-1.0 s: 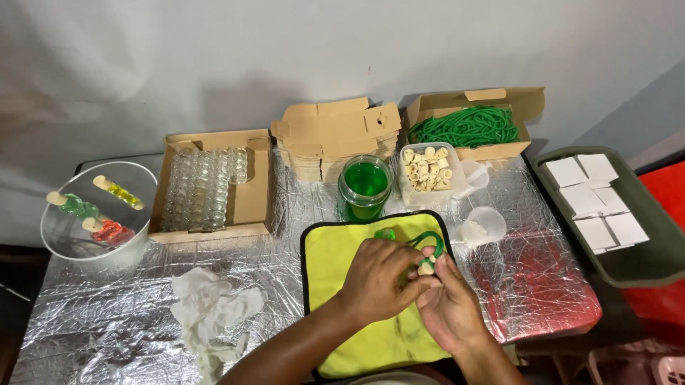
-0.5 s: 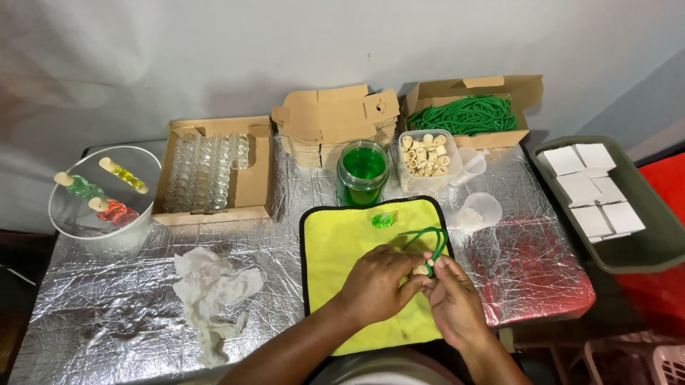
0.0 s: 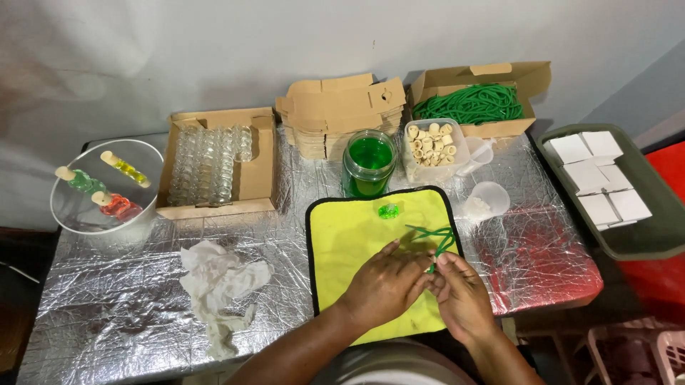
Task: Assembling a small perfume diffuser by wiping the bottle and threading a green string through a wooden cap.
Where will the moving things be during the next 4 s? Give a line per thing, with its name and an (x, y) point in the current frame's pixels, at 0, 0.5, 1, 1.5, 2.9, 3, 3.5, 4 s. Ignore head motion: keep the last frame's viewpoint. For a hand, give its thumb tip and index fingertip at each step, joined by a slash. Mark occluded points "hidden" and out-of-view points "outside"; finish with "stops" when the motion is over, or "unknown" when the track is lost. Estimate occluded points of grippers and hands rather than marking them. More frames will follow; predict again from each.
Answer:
wooden cap with green string: (432, 262) (419, 264) (426, 243) (430, 211) (414, 119) (417, 119) (425, 122) (425, 123)
small glass bottle of green liquid: (387, 211) (387, 211) (387, 211) (390, 212) (405, 141) (415, 146) (421, 147) (413, 141)
left hand: (428, 277)/(429, 260) (418, 273)/(407, 261) (414, 245)/(400, 222) (390, 224)/(391, 202) (413, 143)/(417, 134) (405, 136)/(419, 135) (416, 145)/(430, 139) (419, 147)/(415, 132)
right hand: (441, 259)/(431, 255) (428, 276)/(417, 254) (429, 251)/(422, 230) (429, 214)/(426, 194) (422, 119)/(410, 106) (427, 120)/(415, 106) (431, 122)/(419, 108) (427, 123)/(421, 108)

